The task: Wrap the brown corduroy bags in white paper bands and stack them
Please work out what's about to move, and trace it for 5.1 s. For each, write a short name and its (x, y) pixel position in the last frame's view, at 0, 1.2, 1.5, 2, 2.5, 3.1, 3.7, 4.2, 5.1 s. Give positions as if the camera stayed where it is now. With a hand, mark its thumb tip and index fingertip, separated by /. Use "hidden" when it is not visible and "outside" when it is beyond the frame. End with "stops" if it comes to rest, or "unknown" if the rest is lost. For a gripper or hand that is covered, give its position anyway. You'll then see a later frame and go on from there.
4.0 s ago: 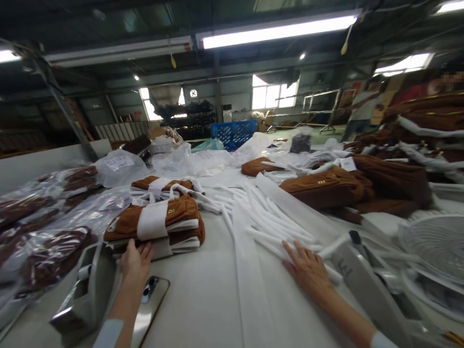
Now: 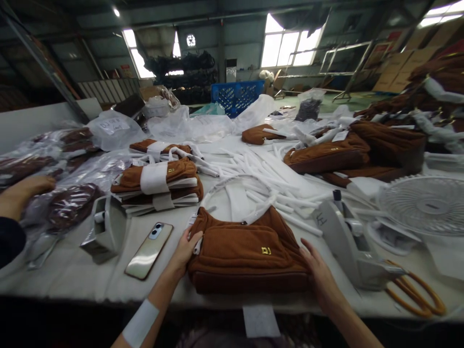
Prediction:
brown corduroy bag: (248, 253) (242, 233) (244, 239) (242, 239) (242, 225) (236, 224) (241, 230) stops
long white paper band: (259, 311) (247, 282) (246, 297) (248, 287) stops
left hand: (200, 231)/(196, 226) (254, 320)/(260, 319) (229, 336)/(228, 309) (215, 254)/(210, 245) (218, 240)/(221, 236) (220, 241)/(225, 239) (210, 249)/(204, 240) (204, 242)/(201, 245) (199, 250)/(197, 237)
right hand: (300, 251)/(299, 241) (273, 249)/(282, 225) (280, 263)/(301, 238) (275, 252)/(276, 243) (269, 243)/(266, 234) (251, 241)/(247, 242) (252, 242)/(248, 239) (251, 242)/(249, 239) (248, 240)/(249, 238)

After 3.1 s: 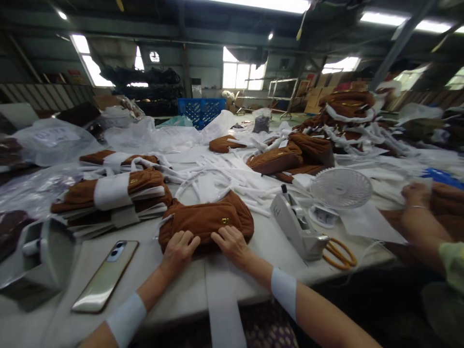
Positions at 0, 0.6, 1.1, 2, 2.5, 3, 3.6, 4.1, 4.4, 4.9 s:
left hand: (191, 244)/(196, 242) (181, 255)/(175, 247) (174, 247)/(172, 253) (169, 257)/(167, 246) (166, 260)/(166, 263) (163, 265)/(165, 267) (156, 251)/(162, 255) (164, 247)/(159, 255) (149, 254)/(148, 259) (176, 257)/(188, 243)
right hand: (221, 238)/(217, 240) (221, 239)/(218, 237) (221, 239)/(219, 237) (218, 238)/(219, 236) (220, 238)/(219, 236) (203, 247)/(206, 232) (175, 248)/(172, 246) (172, 249)/(174, 247) (176, 248)/(172, 249) (209, 251)/(199, 245)

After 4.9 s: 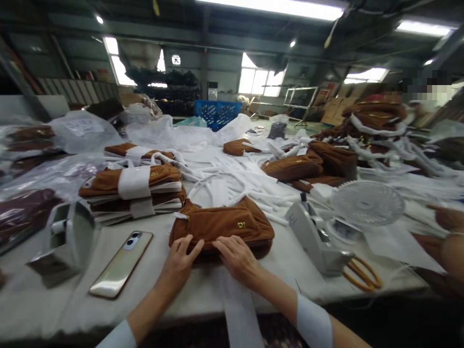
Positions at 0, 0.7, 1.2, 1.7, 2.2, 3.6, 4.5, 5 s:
left hand: (189, 252)/(202, 239) (219, 251)/(244, 247) (218, 251)/(243, 247) (226, 249)/(242, 243) (184, 245)/(205, 235) (227, 254)/(234, 233) (234, 256)/(240, 228) (234, 255)/(241, 230)
right hand: (224, 250)/(213, 242) (283, 238)/(279, 237) (278, 234)/(274, 237) (239, 228)/(237, 226) (225, 240)/(227, 222) (227, 250)/(224, 227) (236, 227)/(233, 220) (234, 198)/(237, 207)

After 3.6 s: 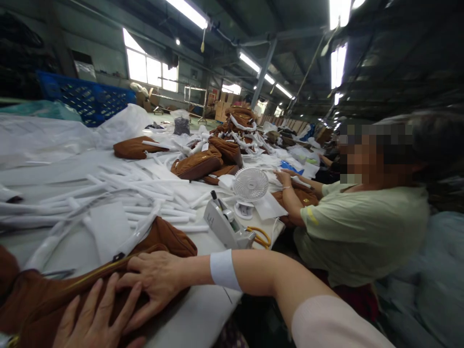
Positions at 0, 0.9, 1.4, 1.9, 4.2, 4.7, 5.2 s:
brown corduroy bag: (102, 290) (122, 288) (127, 287) (130, 285) hidden hidden hidden
small white padding sheet: hidden (229, 175) (229, 175) (229, 175) (229, 175) (227, 161) (224, 141)
left hand: (137, 319)/(142, 281) (146, 320)/(147, 272) (145, 321)/(148, 276) (145, 322)/(149, 278) unknown
right hand: (131, 322)/(121, 283) (139, 277)/(132, 266) (135, 223)/(143, 233) (160, 209)/(162, 215) (182, 193)/(185, 188) (218, 173)/(219, 172) (227, 145)/(225, 146)

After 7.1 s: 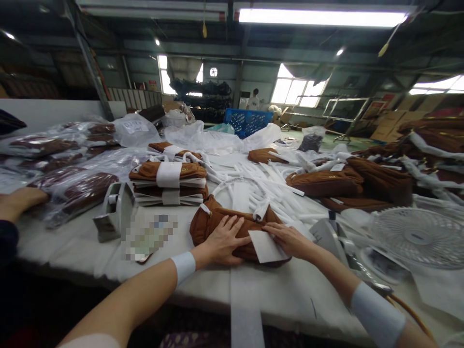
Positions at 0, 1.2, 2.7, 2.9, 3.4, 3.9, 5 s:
small white padding sheet: (267, 246) (221, 272) (260, 245) (247, 239) stops
left hand: (241, 261)/(251, 238) (245, 223)/(243, 212) (235, 244)/(247, 239) (236, 244)/(248, 241) (236, 248)/(249, 241) (237, 247)/(243, 241) (245, 247)/(247, 243)
right hand: (275, 237)/(261, 229) (240, 253)/(239, 257) (273, 246)/(267, 240) (272, 248)/(268, 242) (251, 251)/(249, 239) (248, 247)/(250, 240) (249, 248)/(251, 242)

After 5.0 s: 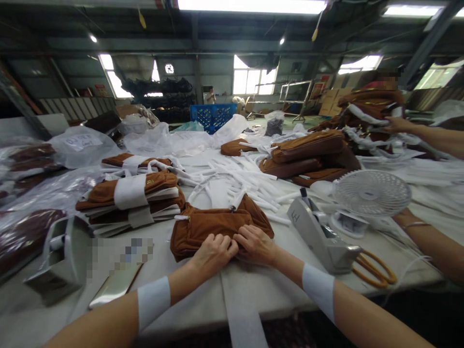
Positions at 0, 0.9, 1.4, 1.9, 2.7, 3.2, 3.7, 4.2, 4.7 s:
white foam stick: hidden hidden hidden hidden (254, 288) (233, 256) (234, 252) (230, 252) (234, 254)
left hand: (230, 249)/(232, 244) (225, 250)/(240, 241) (226, 248)/(238, 240) (223, 247)/(235, 239) (226, 249)/(235, 236) (227, 251)/(234, 235) (228, 250)/(236, 237) (225, 247)/(235, 233) (226, 246)/(233, 232)

